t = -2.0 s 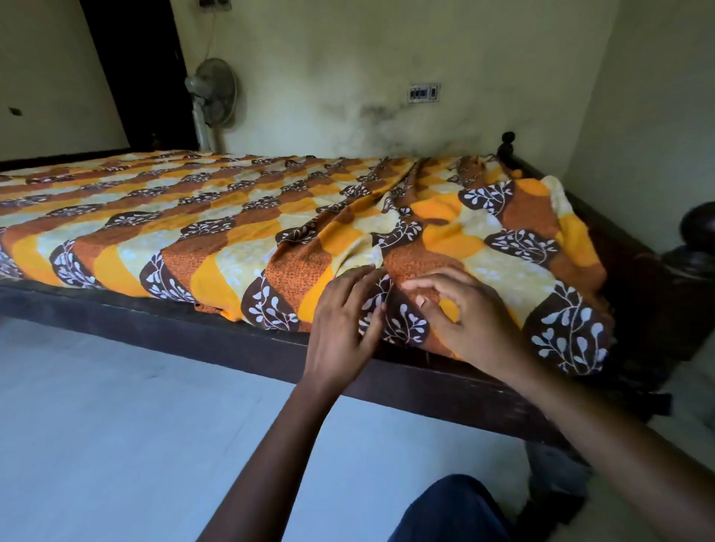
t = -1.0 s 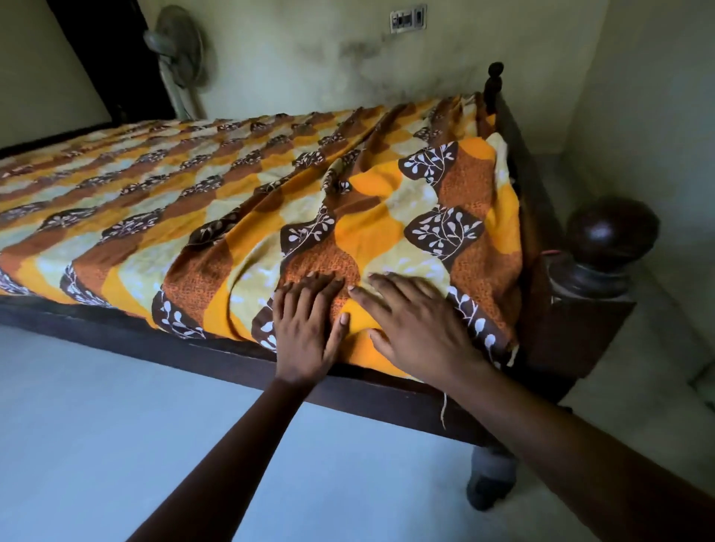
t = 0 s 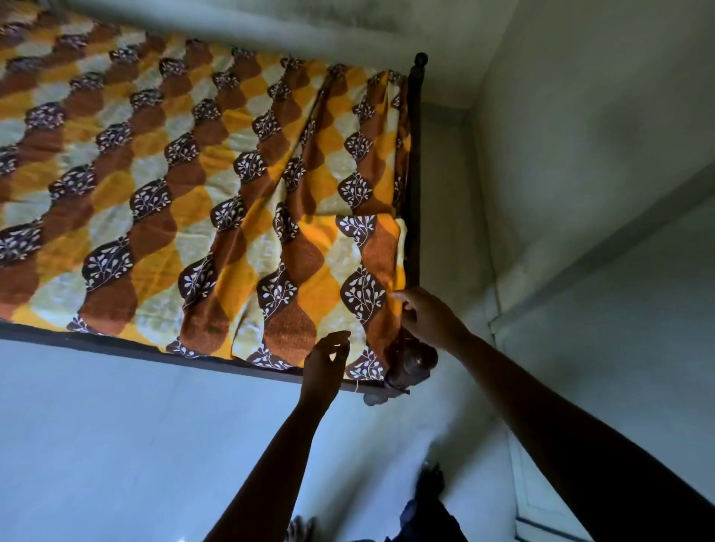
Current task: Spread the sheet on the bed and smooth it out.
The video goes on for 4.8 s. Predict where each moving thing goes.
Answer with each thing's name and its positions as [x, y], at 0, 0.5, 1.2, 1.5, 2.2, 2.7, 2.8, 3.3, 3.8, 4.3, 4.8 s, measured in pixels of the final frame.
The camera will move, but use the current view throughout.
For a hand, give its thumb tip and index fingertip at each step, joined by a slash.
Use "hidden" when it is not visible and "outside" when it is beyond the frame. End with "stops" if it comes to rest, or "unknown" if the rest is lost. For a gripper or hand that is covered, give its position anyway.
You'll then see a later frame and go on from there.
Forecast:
orange and brown patterned bedsheet: [201, 196] [243, 170] [261, 166] [277, 164] [304, 138] [298, 134] [294, 130] [303, 112] [321, 76] [331, 54] [330, 41]
left hand: [344, 341]/[350, 332] [418, 251]/[404, 249] [374, 232]/[381, 228] [374, 228]/[378, 230] [420, 173]/[403, 190] [416, 134]/[398, 137] [413, 134]/[396, 138] [408, 96]/[390, 105] [411, 76]/[390, 80] [414, 66]/[403, 77] [408, 47]/[396, 58]
right hand: [401, 313]/[391, 293] [450, 227]/[435, 218] [403, 220]/[384, 210] [391, 204]/[386, 202] [411, 146]/[398, 152] [412, 126]/[395, 127] [409, 115]/[398, 119] [404, 95]/[391, 96] [406, 68]/[394, 72] [404, 50]/[399, 59] [399, 45]/[396, 49]

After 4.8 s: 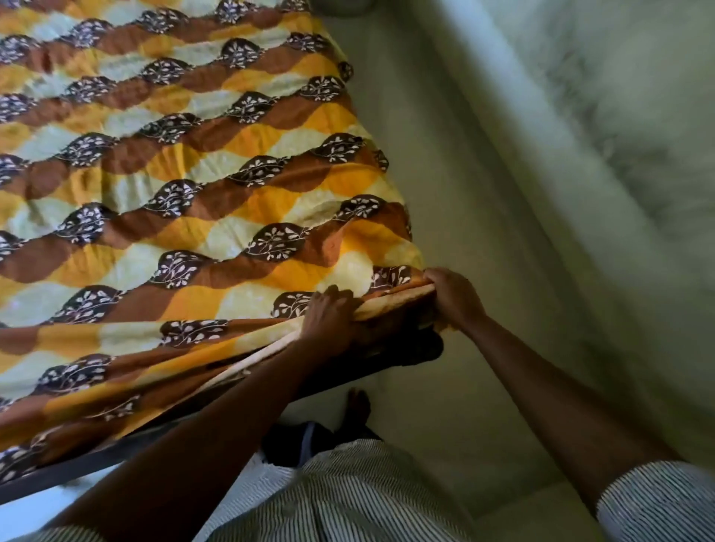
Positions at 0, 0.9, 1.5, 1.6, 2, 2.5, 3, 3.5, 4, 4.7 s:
orange and brown patterned bedsheet: [179, 196] [256, 195] [84, 235] [61, 250] outside outside outside outside outside [74, 289]
left hand: [376, 317]/[359, 302] [402, 325]/[407, 307] [169, 415]/[173, 392] [109, 455]/[117, 431] outside outside outside outside outside [104, 433]/[114, 417]
right hand: [424, 286]/[421, 285] [435, 313]/[428, 303] [202, 381]/[199, 380] [147, 407]/[145, 407] outside outside outside outside outside [174, 411]/[169, 404]

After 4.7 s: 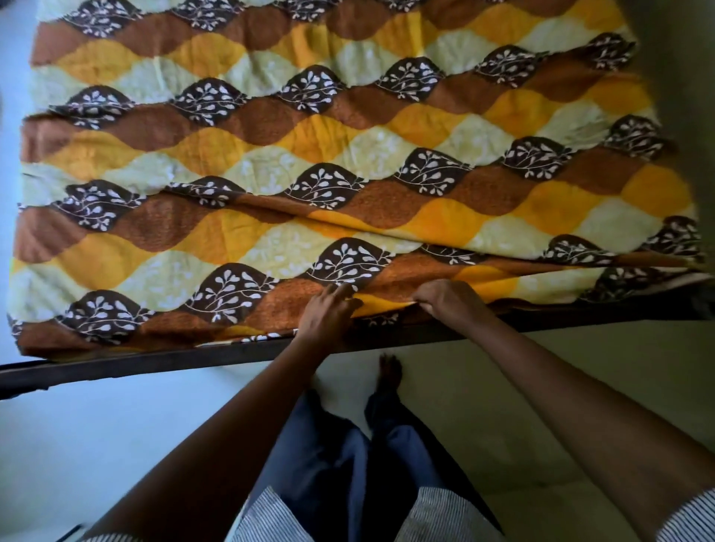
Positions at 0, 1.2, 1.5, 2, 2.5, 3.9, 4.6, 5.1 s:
orange and brown patterned bedsheet: [341, 156] [356, 165] [396, 148] [448, 151] [450, 160] [398, 153] [497, 56] [635, 6]
left hand: [354, 316]/[356, 303] [421, 318]/[422, 309] [523, 296]/[514, 278] [577, 291]/[576, 284] [582, 300]/[567, 295] [483, 302]/[473, 298] outside outside
right hand: [426, 310]/[416, 303] [479, 304]/[467, 299] [591, 291]/[575, 279] [617, 294]/[607, 272] [630, 291]/[607, 295] [532, 304]/[512, 299] outside outside

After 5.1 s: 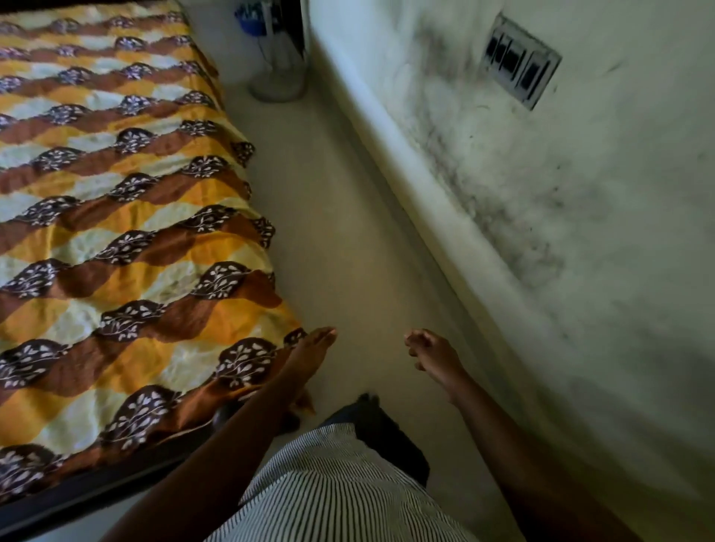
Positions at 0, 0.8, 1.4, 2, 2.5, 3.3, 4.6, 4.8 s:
orange and brown patterned bedsheet: [123, 212] [123, 212] [123, 212] [190, 289] [171, 253] [176, 256] [167, 299] [162, 294]
left hand: [335, 331]/[335, 330] [302, 318]/[297, 322] [317, 346]/[315, 351] [319, 366]/[290, 384] [315, 320]/[290, 337] [306, 349]/[300, 353] [309, 403]/[297, 400] [307, 380]/[290, 393]
right hand: [405, 336]/[403, 338] [322, 242]/[315, 249] [324, 319]/[311, 314] [307, 336]/[302, 341] [282, 275]/[267, 283] [292, 311]/[291, 313] [286, 395]/[276, 414] [279, 402]/[266, 409]

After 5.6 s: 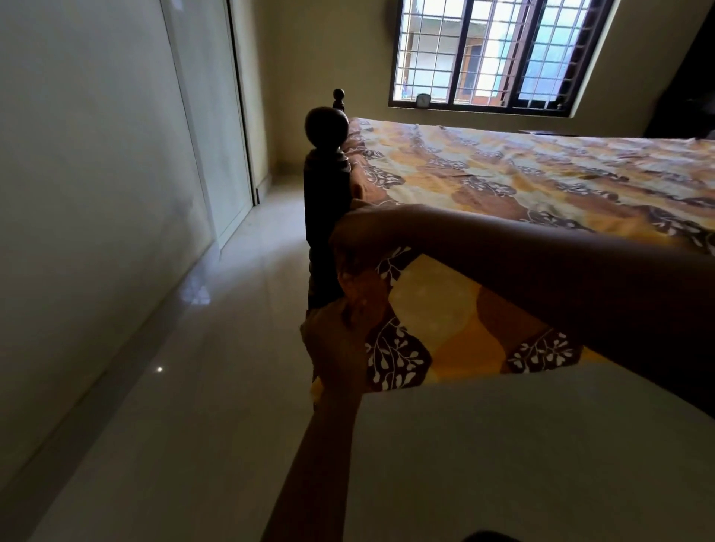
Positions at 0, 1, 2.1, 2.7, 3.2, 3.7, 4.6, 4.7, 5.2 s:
orange and brown patterned bedsheet: [525, 201] [558, 220] [524, 228] [531, 220] [540, 219] [581, 226] [624, 237] [629, 237] [634, 235]
left hand: [363, 285]/[360, 317] [350, 296]/[355, 297] [343, 320]/[363, 317] [318, 314]/[361, 307] [322, 295]/[380, 275] [443, 346]/[432, 337] [462, 330]/[479, 335] [444, 311]/[467, 317] [417, 308]/[451, 310]
right hand: [344, 257]/[340, 253] [448, 292]/[426, 284] [460, 310]/[423, 304] [475, 308]/[427, 301] [487, 311]/[431, 304] [534, 344]/[521, 349] [543, 360]/[537, 356] [549, 353]/[523, 341] [570, 310]/[535, 293]

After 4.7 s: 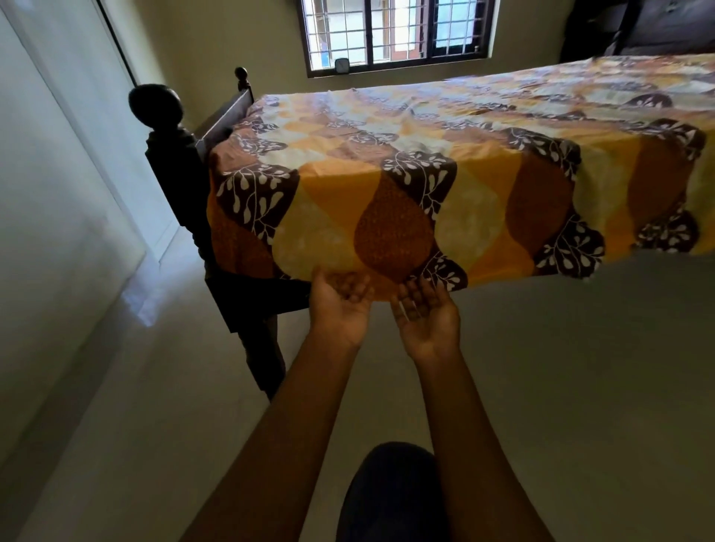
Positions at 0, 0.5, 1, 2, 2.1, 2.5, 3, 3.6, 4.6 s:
orange and brown patterned bedsheet: [469, 156] [475, 155] [467, 156] [447, 155] [445, 158] [452, 154] [442, 155] [446, 149] [488, 142]
left hand: [325, 262]/[353, 263] [299, 265]/[340, 261] [241, 279]/[288, 276] [241, 285]/[280, 276] [254, 288]/[282, 280] [251, 282]/[292, 273] [249, 309]/[296, 290] [310, 292]/[324, 284] [504, 273]/[494, 276]
right hand: [433, 279]/[412, 275] [445, 236]/[420, 229] [378, 287]/[356, 280] [370, 290]/[357, 282] [368, 307]/[358, 299] [374, 273]/[342, 273] [383, 250]/[364, 255] [393, 262]/[376, 263] [577, 263]/[566, 277]

